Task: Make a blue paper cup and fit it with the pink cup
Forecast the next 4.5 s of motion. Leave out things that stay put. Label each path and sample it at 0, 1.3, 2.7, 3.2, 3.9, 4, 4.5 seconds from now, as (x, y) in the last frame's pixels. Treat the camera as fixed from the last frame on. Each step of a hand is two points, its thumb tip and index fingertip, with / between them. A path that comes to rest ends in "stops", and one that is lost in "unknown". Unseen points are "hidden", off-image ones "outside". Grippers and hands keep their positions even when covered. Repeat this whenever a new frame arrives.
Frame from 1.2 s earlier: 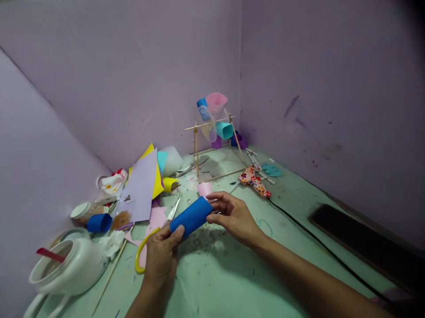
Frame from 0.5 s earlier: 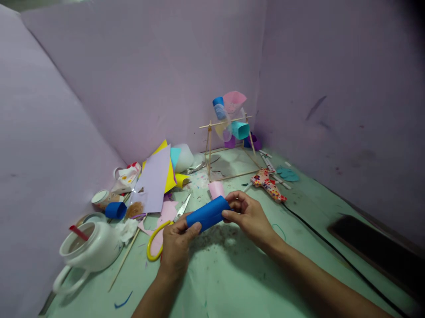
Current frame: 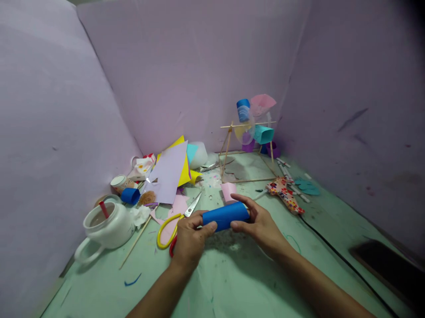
blue rolled paper tube: (225, 216) (228, 215) (224, 214) (217, 213) (224, 215) (224, 215) (227, 229)
left hand: (218, 224)/(220, 224) (215, 218)/(218, 233) (217, 218)/(215, 219) (210, 218)/(205, 213) (217, 219)/(215, 224) (218, 221)/(215, 231) (220, 231)/(225, 244)
right hand: (229, 224)/(231, 197) (231, 219)/(234, 199) (229, 223)/(235, 194) (240, 244)/(244, 191) (229, 223)/(231, 199) (230, 221)/(233, 198) (224, 234)/(218, 222)

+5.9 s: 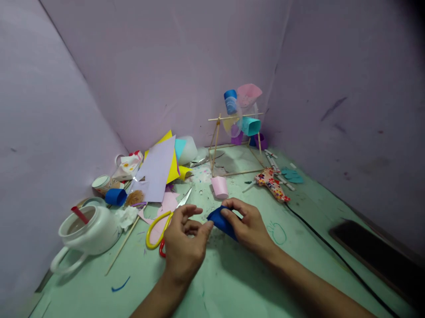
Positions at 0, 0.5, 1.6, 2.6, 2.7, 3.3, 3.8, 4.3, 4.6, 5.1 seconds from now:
blue rolled paper tube: (223, 222) (223, 227) (237, 213) (237, 216) (238, 216) (238, 216) (237, 218) (236, 218) (235, 218) (231, 224)
scissors with red and yellow handles: (175, 210) (175, 210) (159, 203) (197, 219) (197, 219) (197, 220) (197, 221) (198, 222) (199, 223) (167, 213)
left hand: (212, 222)/(202, 210) (212, 226)/(215, 243) (173, 207)/(171, 204) (191, 232)/(202, 203) (191, 233)/(201, 204) (190, 232)/(201, 205) (188, 232)/(199, 208) (189, 230)/(203, 214) (194, 231)/(206, 217) (163, 219)/(164, 211)
right hand: (222, 210)/(220, 213) (216, 223)/(215, 224) (230, 200)/(230, 203) (231, 203)/(226, 205) (231, 202)/(227, 204) (230, 204)/(226, 206) (228, 205)/(224, 209) (229, 207)/(227, 211) (227, 205)/(225, 207) (223, 214)/(223, 217)

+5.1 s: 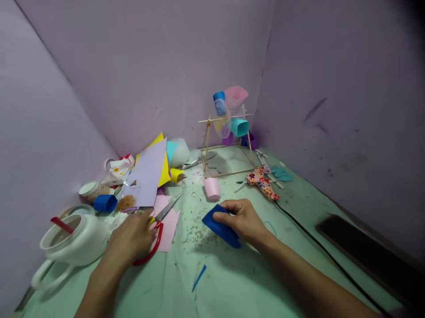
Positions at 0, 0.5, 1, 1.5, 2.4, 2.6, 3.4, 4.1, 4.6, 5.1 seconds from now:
blue rolled paper tube: (221, 226) (220, 243) (196, 211) (202, 210) (201, 209) (201, 209) (209, 213) (211, 210) (209, 213) (209, 213)
left hand: (154, 225)/(156, 216) (205, 236)/(203, 249) (184, 219)/(180, 216) (189, 218)/(185, 220) (187, 218)/(186, 226) (187, 218)/(186, 227) (195, 224)/(194, 232) (189, 226)/(188, 220) (195, 225)/(196, 232) (198, 222)/(199, 235)
right hand: (213, 216)/(213, 219) (207, 235)/(207, 238) (226, 202)/(225, 203) (210, 217)/(211, 213) (223, 194)/(221, 199) (225, 192)/(222, 199) (209, 220)/(213, 222) (211, 216)/(213, 215) (208, 221)/(212, 222) (209, 221)/(210, 223)

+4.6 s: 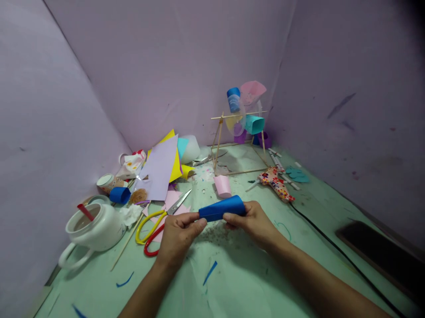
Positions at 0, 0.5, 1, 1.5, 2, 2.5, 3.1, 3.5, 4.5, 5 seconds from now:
left hand: (208, 221)/(208, 227) (212, 218)/(212, 230) (210, 211)/(212, 223) (212, 218)/(212, 222) (209, 218)/(202, 240) (209, 218)/(202, 237) (209, 215)/(196, 231) (211, 215)/(197, 230) (207, 214)/(195, 233) (211, 221)/(207, 235)
right hand: (221, 217)/(224, 219) (222, 217)/(223, 220) (222, 220)/(222, 225) (225, 215)/(226, 217) (224, 220)/(225, 223) (224, 220)/(227, 223) (225, 214)/(227, 216) (225, 214)/(229, 216) (228, 210)/(231, 212) (221, 218)/(223, 217)

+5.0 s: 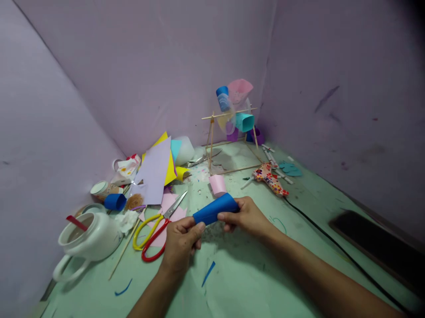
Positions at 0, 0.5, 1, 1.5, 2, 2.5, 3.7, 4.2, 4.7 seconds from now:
blue rolled paper tube: (215, 210) (214, 210) (214, 211) (215, 211) (214, 210) (220, 202) hidden (205, 211) (210, 215)
floral hot glue gun: (268, 177) (268, 177) (268, 177) (268, 177) (268, 177) (268, 177) (268, 177) (263, 177) (256, 179)
left hand: (206, 222)/(202, 237) (203, 221)/(198, 241) (203, 222)/(198, 237) (203, 223)/(196, 244) (203, 223)/(197, 245) (182, 212)/(191, 212) unknown
right hand: (216, 218)/(218, 217) (214, 219)/(217, 216) (213, 220)/(217, 217) (215, 217)/(216, 211) (215, 218)/(217, 214) (221, 207)/(230, 203) (308, 178)/(313, 184) (261, 184)/(269, 185) (254, 208)/(252, 194)

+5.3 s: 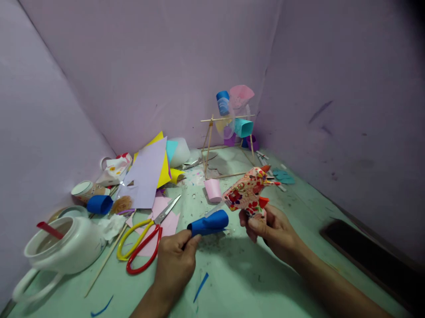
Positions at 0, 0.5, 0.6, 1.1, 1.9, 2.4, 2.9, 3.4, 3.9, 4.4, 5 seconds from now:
blue rolled paper tube: (209, 223) (202, 220) (202, 220) (201, 219) (199, 222) (202, 222) (202, 222) (200, 223) (203, 222) (210, 227) (217, 228)
floral hot glue gun: (247, 191) (264, 184) (270, 183) (243, 181) (228, 222) (227, 228) (227, 228) (235, 210) (265, 191) (262, 199) (262, 199)
left hand: (198, 236)/(192, 256) (194, 233)/(187, 252) (194, 232)/(186, 253) (191, 231)/(183, 251) (190, 235)/(189, 253) (187, 238)/(191, 255) (188, 238)/(191, 254) (190, 233)/(186, 254) (192, 231)/(183, 251) (197, 238)/(189, 260) (206, 239)/(199, 263)
right hand: (248, 220)/(242, 219) (271, 211)/(255, 190) (273, 211)/(258, 191) (249, 202)/(237, 198) (239, 240)/(229, 237) (239, 247)/(227, 241) (240, 248)/(230, 245) (244, 229)/(240, 227) (263, 198)/(265, 201) (232, 228)/(233, 207) (218, 236)/(225, 198)

